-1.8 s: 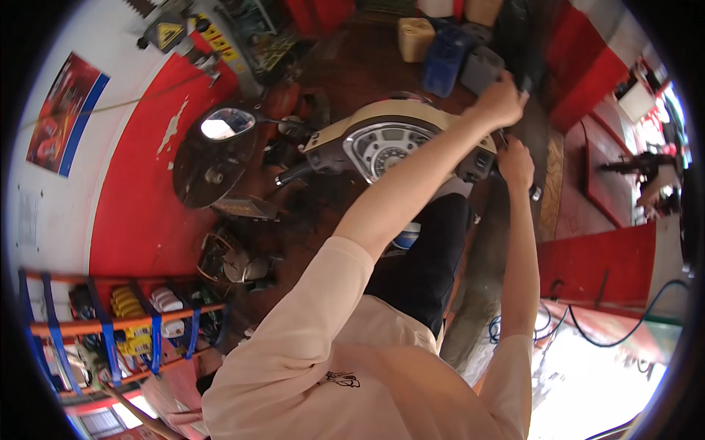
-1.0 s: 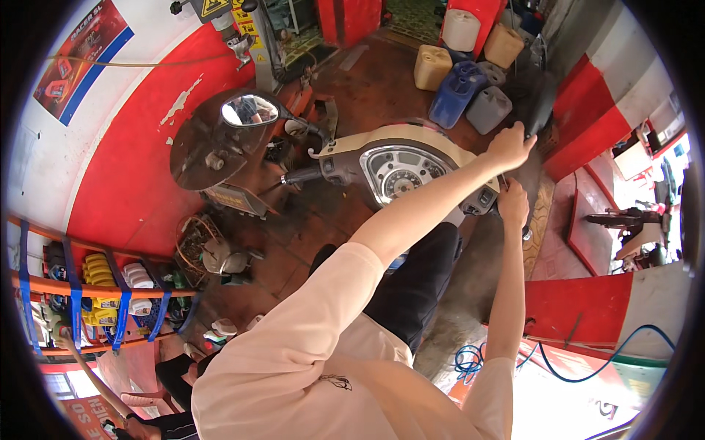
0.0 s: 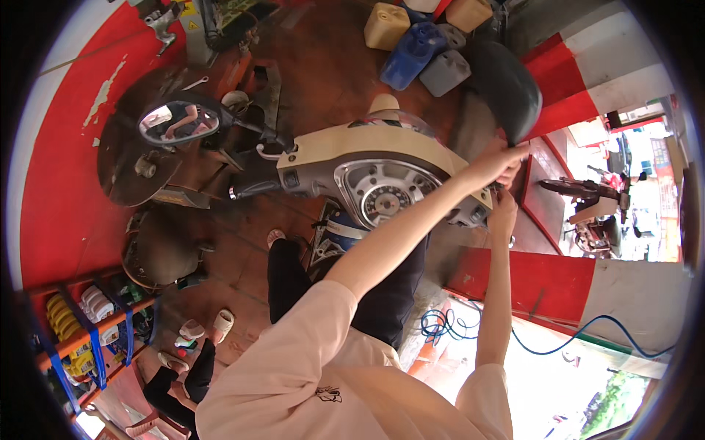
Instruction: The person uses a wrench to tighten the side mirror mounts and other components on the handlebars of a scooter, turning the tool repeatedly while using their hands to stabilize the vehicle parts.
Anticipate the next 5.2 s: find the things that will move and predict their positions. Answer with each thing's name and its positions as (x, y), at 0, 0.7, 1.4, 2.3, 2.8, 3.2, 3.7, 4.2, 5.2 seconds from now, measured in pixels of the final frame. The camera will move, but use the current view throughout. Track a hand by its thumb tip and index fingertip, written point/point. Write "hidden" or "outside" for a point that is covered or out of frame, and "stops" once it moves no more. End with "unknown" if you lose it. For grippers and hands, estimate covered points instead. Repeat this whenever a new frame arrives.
black side mirror: (507, 88) (515, 102) (558, 159) (564, 165) (481, 84) (533, 136) (450, 110) (485, 78) (560, 202)
beige scooter handlebar with speedometer: (388, 185) (399, 193) (366, 161) (366, 162) (368, 165) (369, 166) (368, 168) (368, 164) (370, 173)
left hand: (530, 146)/(506, 162) (529, 152)/(516, 169) (530, 165)/(514, 154) (528, 173)/(522, 158) (512, 127)/(496, 151) (533, 156)/(512, 144) (509, 135)/(482, 157) (507, 120)/(499, 128) (531, 195)/(530, 180)
right hand: (493, 189)/(496, 192) (493, 192)/(500, 195) (481, 185)/(482, 182) (477, 185)/(480, 184) (484, 190)/(482, 183) (482, 188)/(482, 183) (481, 187)/(481, 187) (485, 191)/(485, 181) (480, 183)/(481, 187)

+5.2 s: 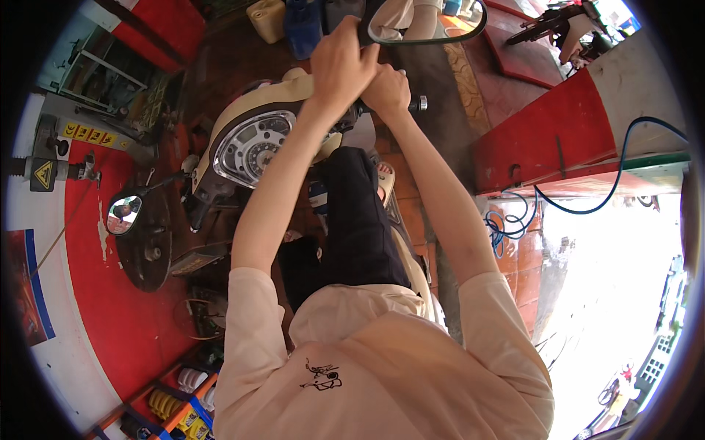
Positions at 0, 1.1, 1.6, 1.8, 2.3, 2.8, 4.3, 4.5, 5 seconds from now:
black side mirror: (425, 20) (237, 113) outside outside outside (465, 138) (288, 263) (288, 264) (320, 240)
silver open-end wrench: hidden (348, 67) (355, 67) (368, 67) (369, 64) (370, 61) (357, 68) stops
beige scooter handlebar with speedometer: (253, 146) (261, 150) (259, 142) (267, 134) (276, 133) (283, 133) (263, 137) (264, 137) (278, 136)
left hand: (382, 42)/(367, 32) (270, 44)/(294, 68) outside/(327, 12) outside/(339, 12) (378, 14)/(349, 10) (390, 130)/(389, 111) (303, 241)/(312, 242) (302, 241)/(311, 243) (315, 239)/(321, 243)
right hand: (359, 75)/(370, 78) (364, 77)/(364, 74) (371, 73)/(371, 64) (378, 72)/(377, 64) (373, 72)/(380, 65) (375, 71)/(377, 63) (369, 77)/(368, 71) (369, 78)/(368, 71) (375, 73)/(374, 67)

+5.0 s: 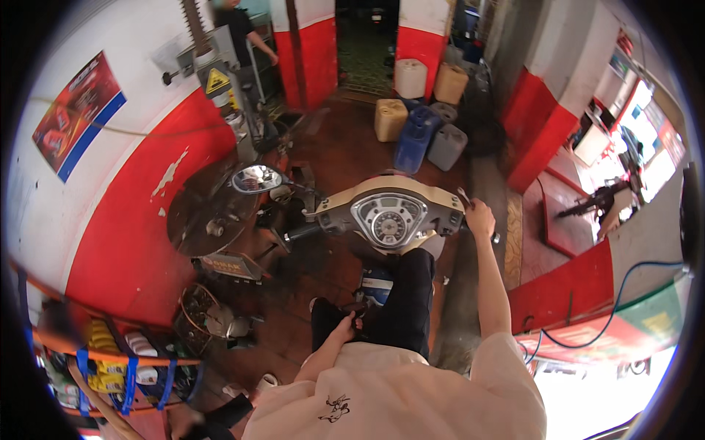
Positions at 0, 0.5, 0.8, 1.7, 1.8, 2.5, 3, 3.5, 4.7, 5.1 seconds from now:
black side mirror: (359, 312) (295, 275) (236, 230) (238, 185) (237, 183) hidden hidden hidden hidden hidden
beige scooter handlebar with speedometer: (389, 216) (394, 214) (404, 217) (429, 230) (432, 235) (442, 243) (444, 245) (404, 226) (383, 214) (383, 214)
left hand: (355, 310)/(359, 315) (304, 287)/(312, 292) (255, 257)/(250, 253) (244, 198)/(244, 202) (243, 198)/(242, 202) (239, 202)/(236, 203) (315, 275)/(313, 275) (360, 305)/(362, 308) (324, 192)/(324, 184) (318, 185)/(314, 185)
right hand: (472, 207)/(472, 202) (472, 203)/(473, 200) (478, 204)/(478, 202) (481, 208)/(485, 205) (485, 210)/(487, 205) (491, 208)/(488, 208) (487, 214)/(491, 208) (475, 203)/(479, 198) (470, 204)/(471, 197) (471, 207)/(474, 204)

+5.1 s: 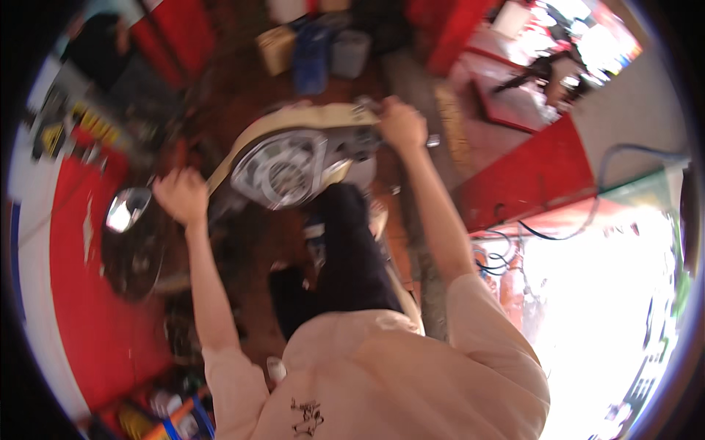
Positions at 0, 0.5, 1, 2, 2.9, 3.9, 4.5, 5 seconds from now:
black side mirror: (128, 209) (130, 206) (128, 210) (134, 199) (134, 202) (146, 240) (181, 297) (180, 296)
silver open-end wrench: (372, 106) (379, 100) (368, 107) (224, 191) (213, 193) (220, 214) (238, 246) (238, 241)
left hand: (193, 169)/(192, 171) (189, 172)/(189, 173) (188, 178)/(187, 177) (194, 168)/(191, 181) (194, 166)/(191, 181) (196, 192)/(196, 208) (209, 232)/(213, 244) (214, 239)/(215, 242)
right hand: (390, 114)/(394, 109) (388, 110)/(393, 106) (379, 114)/(384, 110) (239, 198)/(233, 188) (217, 202)/(219, 192) (229, 221)/(226, 210) (256, 252)/(242, 244) (252, 249)/(239, 236)

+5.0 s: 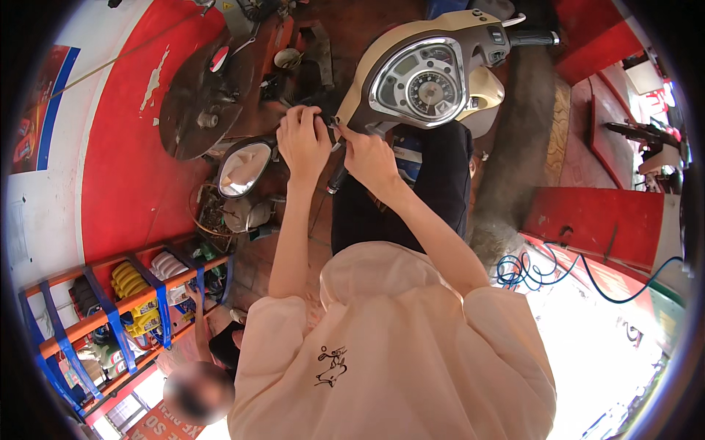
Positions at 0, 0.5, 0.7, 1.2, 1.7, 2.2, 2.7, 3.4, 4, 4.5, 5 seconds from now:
black side mirror: (245, 168) (243, 170) (243, 170) (243, 171) (242, 172) (241, 170) (240, 172) (244, 170) (263, 172) (279, 178) (312, 158)
silver open-end wrench: (339, 131) (337, 128) (335, 128) (337, 128) (338, 135) (336, 133) (337, 134) (341, 130) (341, 126) (351, 119) (356, 53)
left hand: (315, 119)/(313, 122) (344, 154)/(333, 145) (321, 146)/(309, 138) (279, 128)/(292, 128) (276, 115)/(291, 129) (276, 115)/(290, 129) (275, 116)/(290, 130) (281, 111)/(292, 130) (285, 112)/(302, 130) (282, 121)/(308, 130) (301, 112)/(323, 127)
right hand: (352, 145)/(343, 127) (350, 147)/(342, 130) (350, 145)/(341, 128) (349, 143)/(342, 130) (344, 147)/(348, 157) (343, 141)/(347, 159) (346, 140)/(350, 160) (348, 135)/(362, 155) (350, 124)/(374, 135) (357, 115)/(373, 125) (380, 51)/(389, 57)

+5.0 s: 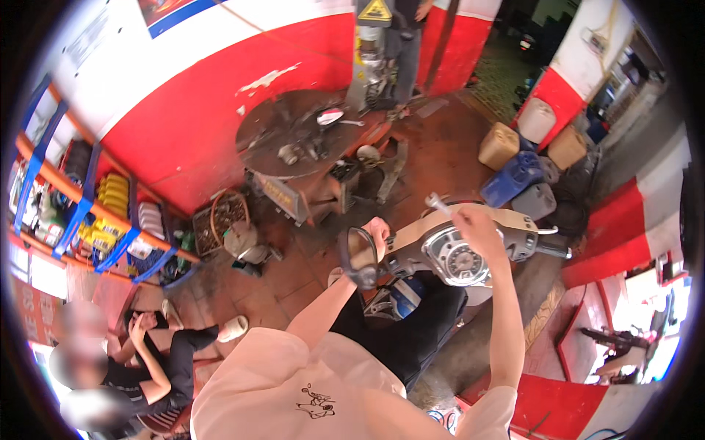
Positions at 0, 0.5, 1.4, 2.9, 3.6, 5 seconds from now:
black side mirror: (360, 255) (377, 163) (379, 227) (365, 168) (344, 253) (337, 253)
silver open-end wrench: (441, 207) (493, 188) stops
left hand: (377, 219)/(381, 238) (395, 193)/(385, 210) (389, 217)/(385, 223) (389, 190)/(385, 210) (378, 226)/(379, 233) (374, 226)/(376, 231)
right hand: (457, 217)/(457, 223) (499, 199)/(501, 209) stops

